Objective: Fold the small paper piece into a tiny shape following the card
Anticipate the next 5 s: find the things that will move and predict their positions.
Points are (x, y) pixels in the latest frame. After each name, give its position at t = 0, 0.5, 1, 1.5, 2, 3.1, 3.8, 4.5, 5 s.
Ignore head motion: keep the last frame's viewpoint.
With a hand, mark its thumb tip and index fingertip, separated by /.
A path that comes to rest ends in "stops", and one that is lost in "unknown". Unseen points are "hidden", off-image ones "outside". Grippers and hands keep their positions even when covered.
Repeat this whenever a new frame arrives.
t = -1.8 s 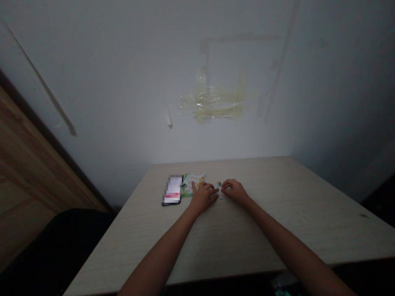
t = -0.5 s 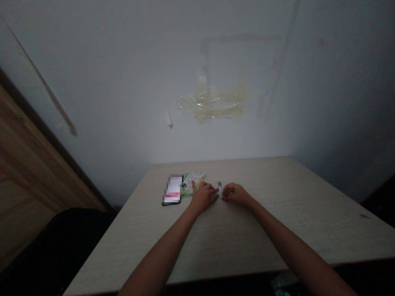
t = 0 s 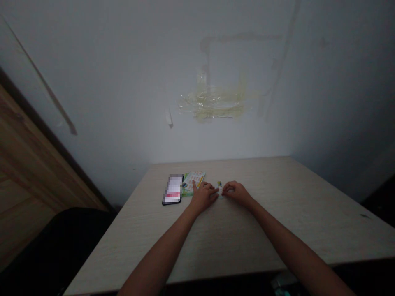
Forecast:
right hand: (224, 194)/(224, 192) (223, 189)/(223, 188) (223, 184)/(222, 184) (224, 186)/(222, 181) (222, 190)/(220, 182) (224, 187)/(224, 188) (222, 187)/(222, 187) stops

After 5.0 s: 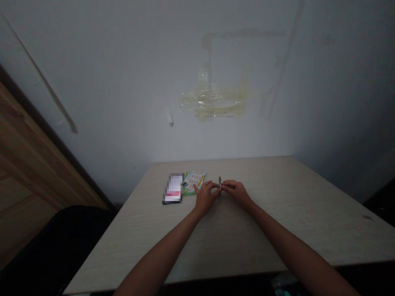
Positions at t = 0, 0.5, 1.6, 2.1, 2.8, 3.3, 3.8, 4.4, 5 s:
small folded paper piece: (220, 185) (220, 186) (220, 198) (219, 201) (224, 187) (222, 189) (221, 190) stops
left hand: (220, 190)/(220, 187) (219, 189)/(219, 187) (212, 192)/(215, 188) (212, 189)/(213, 187) (216, 188)/(215, 187) (220, 190)/(217, 188) (217, 190)/(217, 188) (215, 192)/(218, 190) (216, 195)/(217, 194)
right hand: (222, 187)/(221, 187) (222, 187)/(221, 186) (225, 189)/(223, 188) (221, 199)/(219, 193) (227, 186)/(224, 184) (224, 187)/(224, 190) (225, 187)/(223, 187) (226, 189)/(224, 188) (227, 192)/(224, 191)

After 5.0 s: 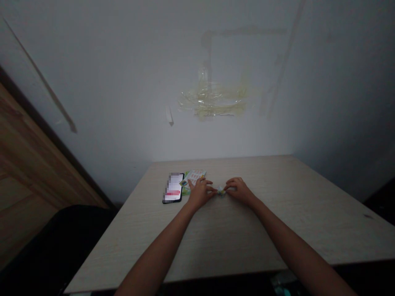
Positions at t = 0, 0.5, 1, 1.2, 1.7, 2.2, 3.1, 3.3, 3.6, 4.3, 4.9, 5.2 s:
right hand: (227, 191)/(224, 190) (225, 192)/(224, 189) (226, 192)/(225, 189) (226, 192)/(224, 190) (227, 190)/(225, 190) (227, 190)/(225, 190) (225, 198)/(222, 199) stops

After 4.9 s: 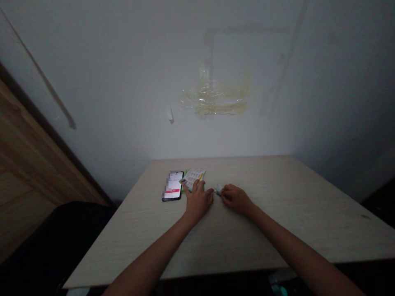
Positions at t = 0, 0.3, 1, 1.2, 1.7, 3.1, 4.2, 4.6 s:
right hand: (223, 197)/(222, 199) (223, 196)/(222, 199) (223, 196)/(222, 199) (223, 197)/(222, 199) (223, 196)/(223, 199) (224, 196)/(220, 197) (227, 191)/(225, 192) (226, 193)/(226, 194)

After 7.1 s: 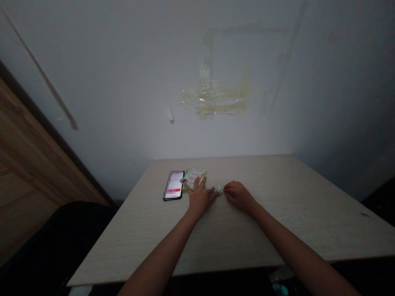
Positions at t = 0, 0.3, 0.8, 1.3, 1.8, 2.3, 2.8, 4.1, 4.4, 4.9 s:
right hand: (228, 194)/(223, 194) (226, 194)/(223, 194) (225, 195)/(222, 195) (222, 194)/(222, 194) (222, 192)/(222, 192) (223, 191)/(224, 192) (223, 190)/(224, 189) stops

